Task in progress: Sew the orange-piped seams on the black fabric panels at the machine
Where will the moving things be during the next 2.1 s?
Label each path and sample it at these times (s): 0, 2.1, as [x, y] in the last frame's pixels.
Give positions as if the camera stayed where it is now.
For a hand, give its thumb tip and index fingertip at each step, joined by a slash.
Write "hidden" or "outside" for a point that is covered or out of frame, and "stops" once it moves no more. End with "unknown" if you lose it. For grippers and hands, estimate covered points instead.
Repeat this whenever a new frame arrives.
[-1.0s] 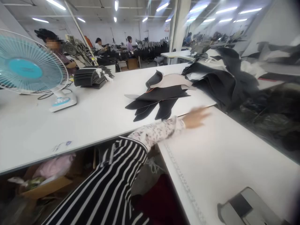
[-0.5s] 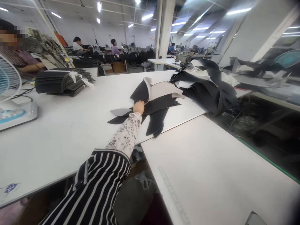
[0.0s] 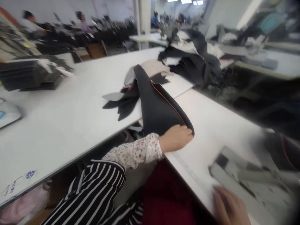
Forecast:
black fabric panel with orange piping: [161, 109] [181, 150]
left hand: [190, 138]/[186, 140] [209, 215]/[212, 211]
right hand: [213, 196]/[213, 190] [219, 193]/[221, 196]

